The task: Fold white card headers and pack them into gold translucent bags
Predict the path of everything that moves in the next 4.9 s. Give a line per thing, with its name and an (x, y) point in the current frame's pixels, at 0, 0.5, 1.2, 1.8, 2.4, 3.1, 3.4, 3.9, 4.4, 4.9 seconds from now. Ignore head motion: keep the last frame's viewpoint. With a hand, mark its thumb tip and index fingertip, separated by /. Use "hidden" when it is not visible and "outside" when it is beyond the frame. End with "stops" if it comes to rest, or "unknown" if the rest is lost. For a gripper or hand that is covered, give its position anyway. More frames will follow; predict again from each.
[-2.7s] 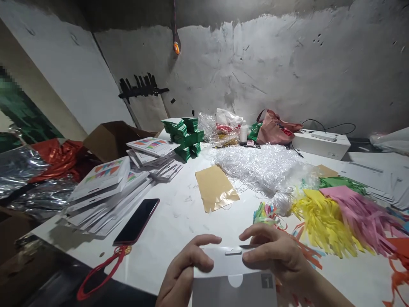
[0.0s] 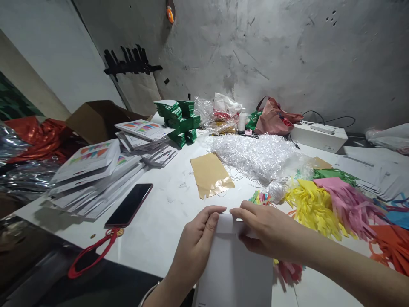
white card packet with header flap: (235, 269) (236, 264) (236, 261) (231, 263) (232, 267) (236, 271) (238, 269) (234, 271) stops
left hand: (219, 212)/(226, 211) (221, 207)/(228, 211) (222, 206)/(230, 210) (223, 208)/(230, 214) (227, 212)/(235, 220) (234, 211)/(244, 219) (234, 210)/(242, 219) (231, 211)/(241, 220) (233, 213)/(242, 220) (234, 210)/(242, 220)
right hand: (245, 233)/(233, 221) (247, 234)/(235, 221) (247, 228)/(234, 218) (246, 226)/(240, 219) (243, 250)/(258, 232) (259, 244)/(242, 225) (260, 237)/(243, 224) (258, 236)/(240, 222) (254, 244)/(244, 228) (254, 234)/(238, 218)

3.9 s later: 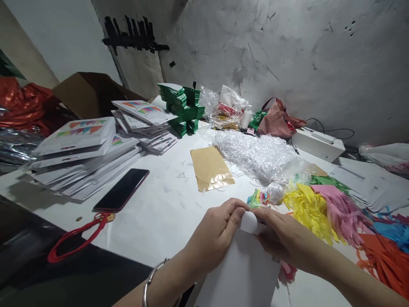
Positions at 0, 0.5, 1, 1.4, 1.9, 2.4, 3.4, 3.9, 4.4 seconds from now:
left hand: (243, 207)/(251, 217) (244, 209)/(252, 217) (246, 206)/(252, 217) (246, 206)/(252, 214) (245, 203)/(250, 213) (247, 204)/(252, 215) (248, 213)/(255, 222) (253, 218)/(260, 227) (255, 220)/(261, 228)
right hand: (265, 234)/(248, 219) (260, 242)/(251, 225) (261, 232)/(247, 215) (268, 238)/(248, 211) (265, 234)/(249, 213) (263, 229)/(252, 221) (263, 248)/(256, 236) (259, 258)/(275, 243) (260, 259)/(262, 250)

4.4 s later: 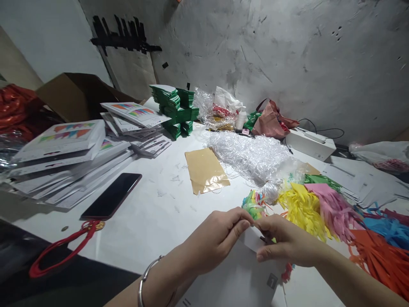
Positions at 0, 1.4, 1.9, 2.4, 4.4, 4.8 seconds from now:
white card packet with header flap: (239, 277) (199, 258) (174, 208) (184, 185) hidden (191, 178)
glossy gold sticker sheet: (206, 170) (206, 170) (204, 165) (202, 163) (213, 168) (211, 168)
right hand: (254, 262)/(256, 253) (227, 261)/(238, 267) (220, 174)/(222, 170) (214, 172)/(211, 167) (207, 170)/(207, 169) (209, 167)/(208, 170)

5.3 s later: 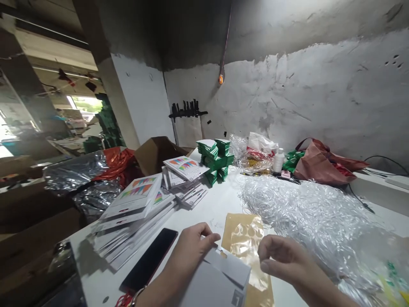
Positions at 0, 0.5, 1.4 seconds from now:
white card packet with header flap: (216, 283) outside outside
left hand: (219, 234)/(213, 244) (245, 299)/outside outside
right hand: (258, 266)/(263, 264) outside outside

